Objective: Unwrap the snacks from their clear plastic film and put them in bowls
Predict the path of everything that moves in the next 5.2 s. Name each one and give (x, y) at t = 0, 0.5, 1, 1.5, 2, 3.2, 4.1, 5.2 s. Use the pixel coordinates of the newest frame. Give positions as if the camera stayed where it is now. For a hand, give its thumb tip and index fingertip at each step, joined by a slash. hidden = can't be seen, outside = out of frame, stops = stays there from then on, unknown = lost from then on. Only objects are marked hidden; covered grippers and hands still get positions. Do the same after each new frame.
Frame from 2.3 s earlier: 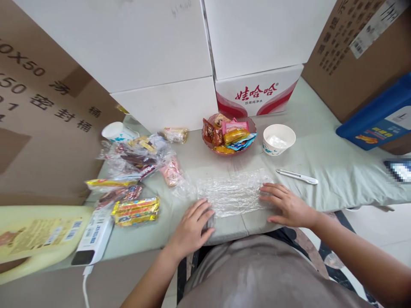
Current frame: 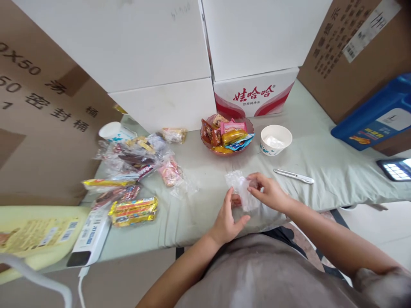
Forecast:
clear plastic film: (241, 188) (233, 186) (242, 190) (242, 199) (242, 192) (235, 189) hidden hidden
left hand: (248, 218)/(233, 189) (236, 201)/(232, 187) (235, 186)/(237, 185) (236, 191)/(243, 183) (239, 194)/(242, 178) (227, 184)/(233, 182) (229, 186)/(233, 183) (168, 177)/(173, 168)
right hand: (250, 189)/(246, 181) (238, 181)/(236, 173) (243, 181)/(242, 171) (247, 222)/(242, 205) (246, 207)/(242, 206) (240, 197)/(236, 196) unknown

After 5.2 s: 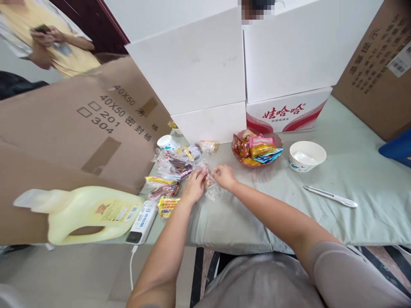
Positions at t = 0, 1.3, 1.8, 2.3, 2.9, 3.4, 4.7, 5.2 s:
pink snack packets: (205, 178) (223, 184) (248, 194) (258, 199) (260, 200) (253, 200) (252, 204) (233, 206)
clear plastic film: (210, 183) (223, 184) (249, 193) (263, 199) (264, 199) (245, 197) (256, 220) (251, 220)
white utility knife: (331, 196) (331, 196) (331, 196) (323, 195) (306, 203) (328, 200) stops
left hand: (202, 181)/(206, 174) (218, 190)/(219, 181) (256, 205)/(262, 193) (256, 207)/(263, 200) (252, 203)/(251, 194) (210, 187)/(208, 187) (250, 210)/(247, 196) (224, 203)/(220, 206)
right hand: (213, 176)/(213, 176) (233, 197)/(232, 185) (262, 201)/(255, 191) (318, 194)/(313, 190) (300, 199)/(291, 197) (266, 218)/(260, 216) (263, 193)/(257, 190) (261, 195)/(257, 192)

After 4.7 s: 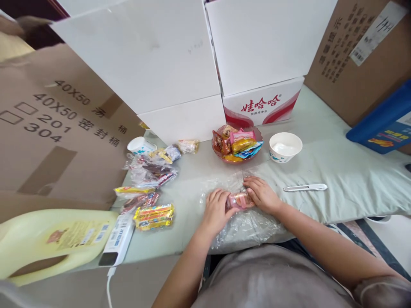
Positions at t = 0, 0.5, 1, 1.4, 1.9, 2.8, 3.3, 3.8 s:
pink snack packets: (238, 201) (217, 207) (238, 127) (239, 137) stops
clear plastic film: (241, 218) (235, 220) (236, 212) (238, 214) (238, 211) (239, 207) (240, 206) (242, 204)
left hand: (236, 208)/(232, 194) (207, 206)/(204, 209) (229, 132)/(227, 134) (237, 169)/(242, 163) (208, 201)/(211, 196) (207, 205)/(207, 199) (209, 195)/(209, 197) (220, 195)/(218, 196)
right hand: (247, 189)/(242, 186) (246, 191)/(242, 188) (245, 191)/(242, 189) (246, 193)/(242, 186) (254, 191)/(252, 179) (274, 200)/(270, 187) (270, 193)/(268, 184) (266, 191)/(263, 186)

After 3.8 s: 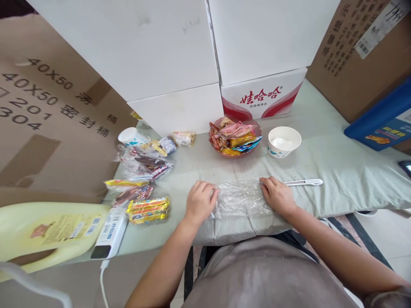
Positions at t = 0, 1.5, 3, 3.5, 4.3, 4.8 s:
clear plastic film: (239, 198) (234, 202) (234, 191) (252, 208) (239, 192) (241, 197)
left hand: (217, 189)/(215, 190) (219, 194)/(222, 185) (234, 208)/(229, 188) (245, 212)/(244, 200) (236, 213)/(241, 204) (232, 187)/(235, 188)
right hand: (263, 185)/(260, 180) (252, 221)/(246, 197) (248, 211)/(242, 187) (280, 227)/(269, 221) (239, 185)/(235, 177) (239, 183)/(236, 176)

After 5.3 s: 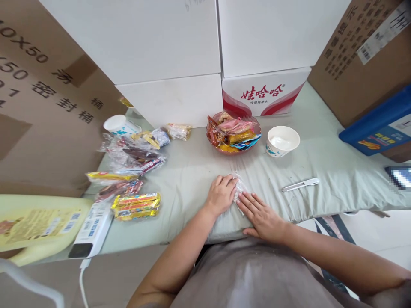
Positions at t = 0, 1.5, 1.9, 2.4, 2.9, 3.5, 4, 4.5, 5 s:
clear plastic film: (238, 189) (237, 190) (244, 186) (245, 195) hidden hidden hidden hidden hidden
yellow snack packets: (179, 131) (179, 131) (179, 131) (179, 131) (179, 131) (179, 131) (191, 139) (235, 197) (240, 189)
clear plastic film: (179, 131) (179, 131) (179, 131) (179, 131) (179, 131) (179, 131) (191, 139) (235, 197) (240, 189)
left hand: (235, 188)/(239, 180) (237, 192)/(238, 185) (236, 191)/(237, 183) (231, 188)/(235, 182) (233, 188)/(236, 184) (198, 148)/(197, 141) (200, 146)/(197, 138) (237, 203)/(230, 185) (232, 198)/(239, 193)
right hand: (242, 231)/(236, 202) (239, 183)/(239, 184) (249, 173)/(247, 172) (250, 189)/(246, 190) (276, 149)/(273, 148) (266, 145)/(268, 140) (266, 148)/(268, 144) (278, 146)/(274, 143) (293, 184)/(287, 182)

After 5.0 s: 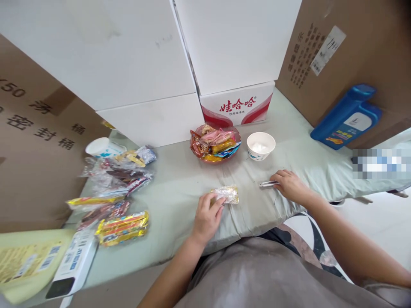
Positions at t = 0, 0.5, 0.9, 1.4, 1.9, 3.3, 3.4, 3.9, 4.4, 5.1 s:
white utility knife: (275, 183) (245, 193) (275, 183) stops
yellow snack packets: (225, 196) (226, 194) (228, 193) (226, 196) (233, 193) (222, 205) (223, 205) (225, 201) (222, 207) (222, 140)
clear plastic film: (225, 196) (226, 194) (228, 193) (225, 196) (232, 193) (217, 200) (218, 200) (208, 197) (220, 214) (238, 202)
left hand: (219, 206)/(225, 200) (222, 207)/(218, 197) (223, 205)/(218, 192) (219, 203)/(220, 197) (223, 208)/(225, 199) (201, 193)/(203, 190) (205, 196)/(207, 191) (223, 211)/(229, 207) (217, 208)/(220, 205) (223, 210)/(225, 203)
right hand: (274, 183)/(270, 182) (245, 195)/(238, 192) (257, 188)/(253, 183) (239, 189)/(232, 188) (250, 194)/(246, 185) (228, 189)/(228, 192) (227, 186)/(228, 188) (226, 192)/(223, 193) (227, 216)/(224, 200) (226, 148)/(225, 133)

